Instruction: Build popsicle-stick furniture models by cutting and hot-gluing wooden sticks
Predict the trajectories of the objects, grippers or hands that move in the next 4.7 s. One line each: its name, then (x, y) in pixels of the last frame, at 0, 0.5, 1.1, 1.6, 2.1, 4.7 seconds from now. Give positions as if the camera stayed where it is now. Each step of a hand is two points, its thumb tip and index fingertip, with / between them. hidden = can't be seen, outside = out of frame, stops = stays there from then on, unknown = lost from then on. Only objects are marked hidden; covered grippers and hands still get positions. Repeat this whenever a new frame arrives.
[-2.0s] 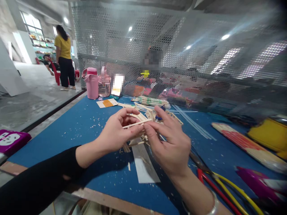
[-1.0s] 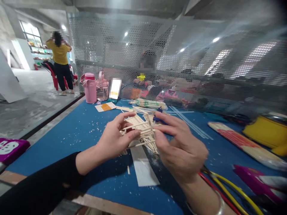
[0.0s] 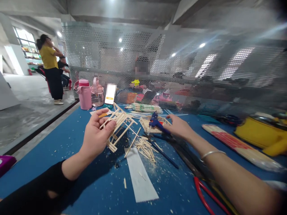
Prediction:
wooden stick furniture model with lattice rails: (119, 126) (119, 124) (120, 134) (120, 134) (120, 134) (127, 136)
blue hot glue gun: (158, 124) (156, 124) (162, 128) (162, 128) (162, 128) (179, 146)
shears with red and yellow handles: (200, 178) (200, 178) (200, 178) (200, 178) (202, 180) (180, 177)
left hand: (117, 120)/(109, 112) (123, 135)/(125, 126) (128, 139)/(128, 136) (143, 150)/(135, 159) (107, 118)/(107, 123) (126, 141)/(123, 136)
right hand: (162, 124)/(165, 121) (161, 123)/(157, 123) (145, 144)/(151, 130) (140, 157)/(150, 142) (197, 176)/(192, 168) (175, 151)/(171, 155)

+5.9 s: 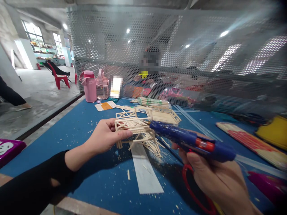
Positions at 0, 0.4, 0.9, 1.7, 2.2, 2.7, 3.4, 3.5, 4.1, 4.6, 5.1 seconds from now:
wooden stick furniture model with lattice rails: (134, 127) (134, 128) (133, 128) (134, 127) (130, 124) (128, 124) (128, 124) (128, 124) (135, 128) (134, 125) (144, 132)
blue hot glue gun: (193, 142) (194, 143) (190, 144) (174, 106) (165, 112) stops
left hand: (133, 134)/(132, 127) (134, 133)/(132, 127) (134, 133)/(132, 127) (134, 132)/(132, 128) (132, 137)/(127, 137) (113, 109)/(121, 118) (123, 125)/(143, 134) (126, 124)/(144, 132) (145, 132)/(143, 122) (134, 128)/(131, 136) (139, 132)/(138, 141)
right hand: (182, 150)/(175, 147) (183, 150)/(179, 147) (180, 150)/(172, 135) (174, 109)/(174, 103) (169, 117)/(168, 107) (157, 136)/(153, 129) (141, 149)/(134, 150) (142, 147)/(135, 147) (161, 129)/(157, 132) (160, 130)/(158, 132) (159, 135)/(157, 133)

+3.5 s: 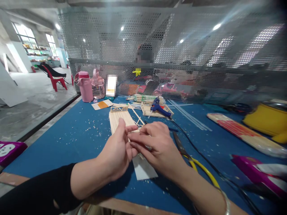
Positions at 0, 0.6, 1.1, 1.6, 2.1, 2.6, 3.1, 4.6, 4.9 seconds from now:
wooden stick furniture model with lattice rails: (122, 119) (128, 123) (128, 120) (135, 125) (133, 125) (133, 125) (133, 124) (131, 123) (135, 122)
short thin wooden stick: hidden hidden hidden (140, 123) (139, 124) (138, 123) (138, 123) (135, 119) (135, 117)
left hand: (120, 119)/(137, 125) (136, 125)/(135, 117) (128, 123)/(125, 130) (131, 125)/(131, 134) (132, 125)/(131, 135) (132, 125)/(131, 134) (132, 125)/(130, 134) (129, 121)/(128, 131) (126, 118)/(126, 129)
right hand: (134, 139)/(129, 139) (151, 121)/(148, 124) (151, 122)/(149, 125) (148, 126)/(146, 125) (143, 127)/(143, 127) (142, 126)/(141, 126) (142, 125)/(141, 126) (140, 132)/(136, 119) (143, 131)/(149, 109)

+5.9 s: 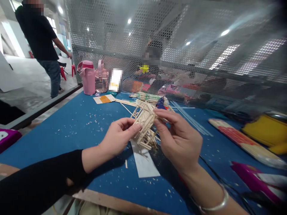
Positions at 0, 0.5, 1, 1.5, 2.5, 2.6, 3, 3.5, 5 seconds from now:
wooden stick furniture model with lattice rails: (144, 122) (146, 124) (146, 124) (146, 124) (143, 123) (142, 124) (145, 122) (137, 125) (131, 114)
left hand: (144, 125)/(141, 127) (143, 128)/(147, 129) (144, 128)/(147, 129) (144, 128)/(147, 130) (134, 128)/(134, 116) (131, 127)/(132, 117) (140, 131)/(135, 126) (136, 118)/(131, 117) (122, 109)/(124, 119)
right hand: (155, 121)/(154, 114) (153, 129)/(147, 122) (152, 129)/(147, 124) (152, 129)/(146, 124) (145, 131)/(146, 120) (145, 131)/(146, 121) (155, 127)/(165, 117) (150, 127)/(160, 116) (147, 126)/(146, 124)

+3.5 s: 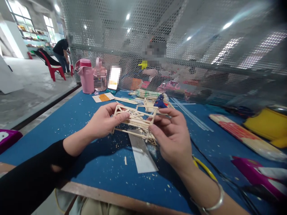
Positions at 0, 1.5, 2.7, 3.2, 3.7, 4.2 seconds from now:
wooden stick furniture model with lattice rails: (136, 121) (130, 111) (134, 119) (135, 119) (134, 119) (128, 110)
left hand: (134, 114)/(129, 114) (120, 106)/(122, 116) (126, 113)/(132, 117) (126, 112)/(131, 116) (125, 112)/(131, 116) (118, 105)/(122, 112)
right hand: (149, 123)/(159, 112) (145, 123)/(145, 120) (136, 130)/(137, 133) (137, 131)/(137, 133) (136, 132)/(135, 132) (141, 126)/(142, 119)

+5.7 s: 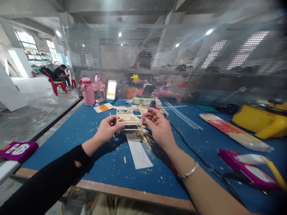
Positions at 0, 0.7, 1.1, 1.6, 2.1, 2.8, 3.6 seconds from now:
right hand: (144, 119)/(144, 110) (137, 122)/(135, 119) (136, 122)/(136, 118) (141, 119)/(139, 117) (139, 123)/(137, 120) (153, 115)/(146, 115) unknown

